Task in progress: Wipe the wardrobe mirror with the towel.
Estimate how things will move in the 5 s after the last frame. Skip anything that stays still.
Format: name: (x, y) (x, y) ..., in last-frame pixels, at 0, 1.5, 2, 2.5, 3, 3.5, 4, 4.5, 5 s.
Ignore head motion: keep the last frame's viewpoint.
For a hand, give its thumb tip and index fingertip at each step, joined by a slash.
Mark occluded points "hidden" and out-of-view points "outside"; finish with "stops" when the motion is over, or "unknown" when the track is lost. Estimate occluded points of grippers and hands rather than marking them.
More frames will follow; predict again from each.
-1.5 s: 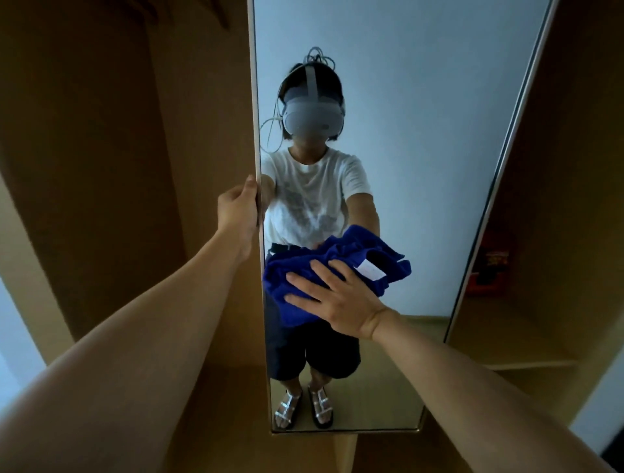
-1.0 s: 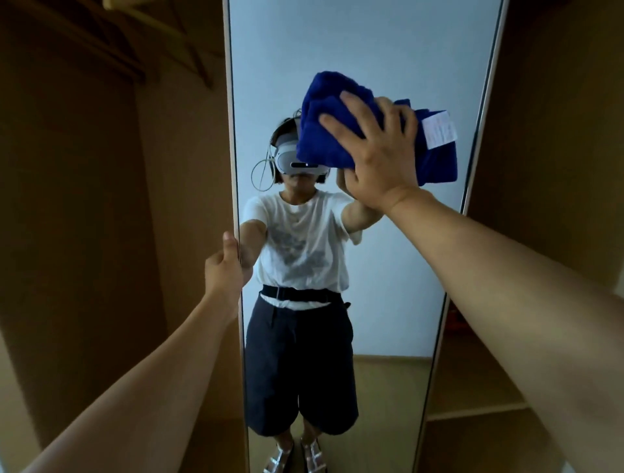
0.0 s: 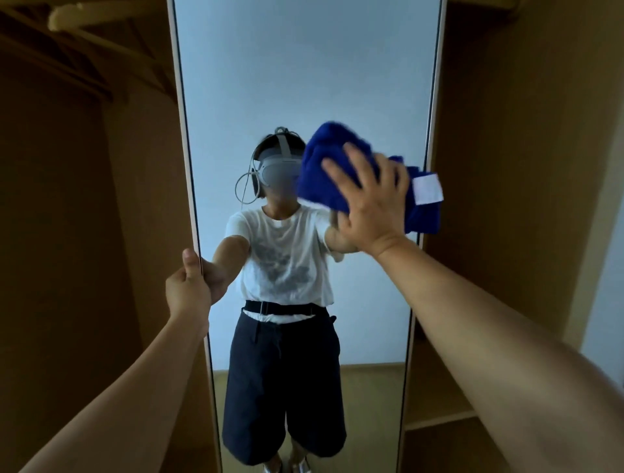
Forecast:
blue towel: (365, 181) (285, 368) (271, 432) outside outside outside outside outside outside
left hand: (185, 247)/(201, 259) (197, 343)/(215, 350) (205, 371)/(223, 386) (216, 436)/(226, 440) (218, 445)/(221, 434) (215, 450)/(219, 437) (215, 463)/(219, 447) (213, 468)/(219, 452) (214, 468)/(224, 453)
right hand: (341, 204)/(331, 157) (268, 386)/(248, 356) (255, 452)/(229, 430) outside outside outside outside/(382, 454) outside outside

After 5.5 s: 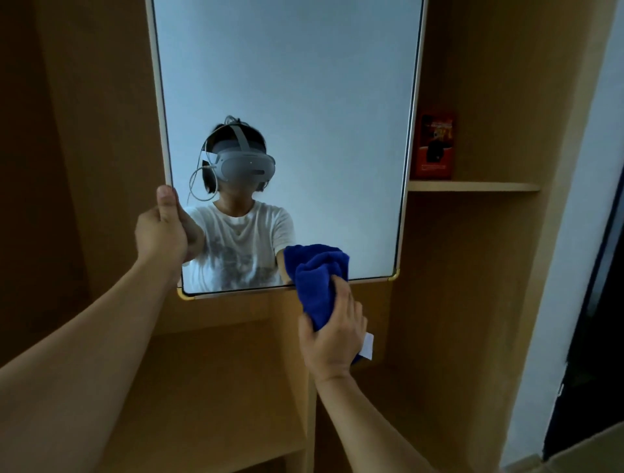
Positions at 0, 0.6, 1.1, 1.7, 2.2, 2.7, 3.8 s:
blue towel: (323, 291) (384, 285) (298, 299) (207, 321) (309, 299) (383, 284) (389, 260)
right hand: (301, 309)/(328, 277) (360, 299)/(390, 272) (277, 318)/(301, 279) (178, 343)/(184, 295) (301, 317)/(318, 278) (364, 298)/(393, 266) (376, 250)/(404, 226)

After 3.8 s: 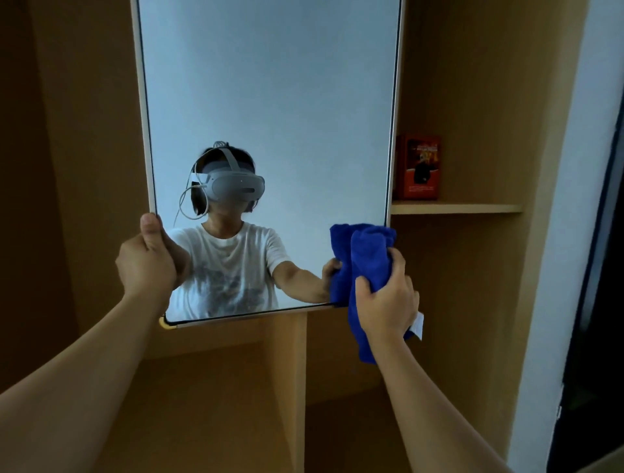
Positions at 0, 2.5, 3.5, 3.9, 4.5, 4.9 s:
blue towel: (374, 283) hidden outside outside outside outside

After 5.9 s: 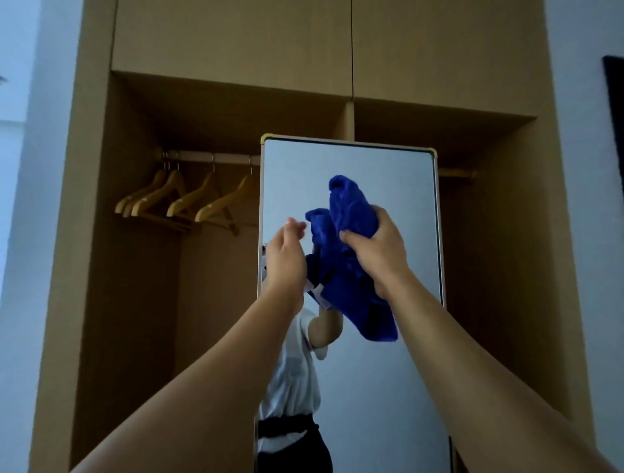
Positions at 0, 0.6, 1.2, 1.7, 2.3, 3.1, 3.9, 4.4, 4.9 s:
blue towel: (359, 258) (336, 125) (342, 144) (323, 141) (357, 153) (402, 164) (445, 263) (447, 335) (456, 447)
left hand: (288, 220)/(309, 223) (247, 203)/(258, 219) (249, 209)/(264, 219) (249, 208)/(263, 221) (249, 207)/(262, 221) (250, 207)/(266, 222) (248, 211)/(267, 224) (242, 263)/(266, 267) (243, 369)/(260, 395)
right hand: (342, 230)/(356, 206) (322, 121)/(312, 69) (322, 132)/(324, 129) (302, 128)/(300, 127) (337, 137)/(336, 129) (384, 146)/(385, 134) (425, 239)/(421, 247) (429, 310)/(426, 311) (442, 419)/(435, 390)

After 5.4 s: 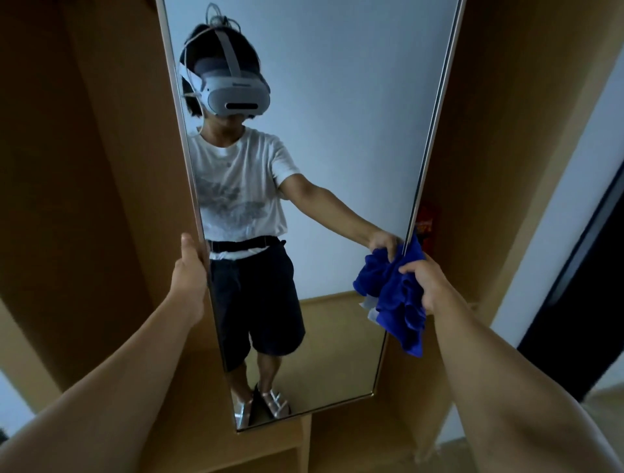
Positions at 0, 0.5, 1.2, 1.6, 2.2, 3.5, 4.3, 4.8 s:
blue towel: (403, 300) (390, 359) (376, 414) (353, 419) (340, 424) outside (243, 466) (224, 444)
left hand: (184, 232)/(214, 251) (200, 306)/(215, 314) (215, 377)/(218, 379) (212, 379)/(217, 378) (213, 379)/(225, 374) (207, 453)/(219, 451) (236, 456)/(239, 448) (228, 421)/(233, 428)
right hand: (397, 274)/(400, 250) (385, 332)/(391, 313) (376, 386)/(380, 377) (369, 394)/(363, 392) (353, 407)/(348, 391) (248, 443)/(236, 437) (285, 431)/(281, 418) (282, 427)/(277, 411)

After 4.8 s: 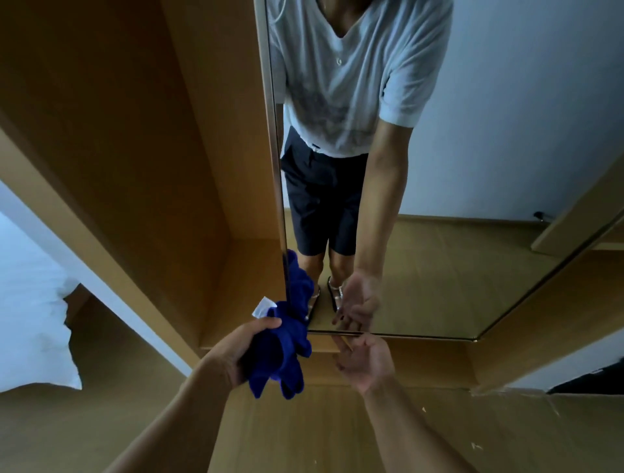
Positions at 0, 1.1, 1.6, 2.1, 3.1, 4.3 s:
blue towel: (276, 349) (291, 298) (284, 242) (279, 183) outside hidden
left hand: (284, 326)/(289, 332) (297, 294)/(288, 259) (293, 234)/(281, 195) (295, 169)/(264, 123) unknown
right hand: (349, 345)/(344, 325) (347, 326)/(341, 319) unknown

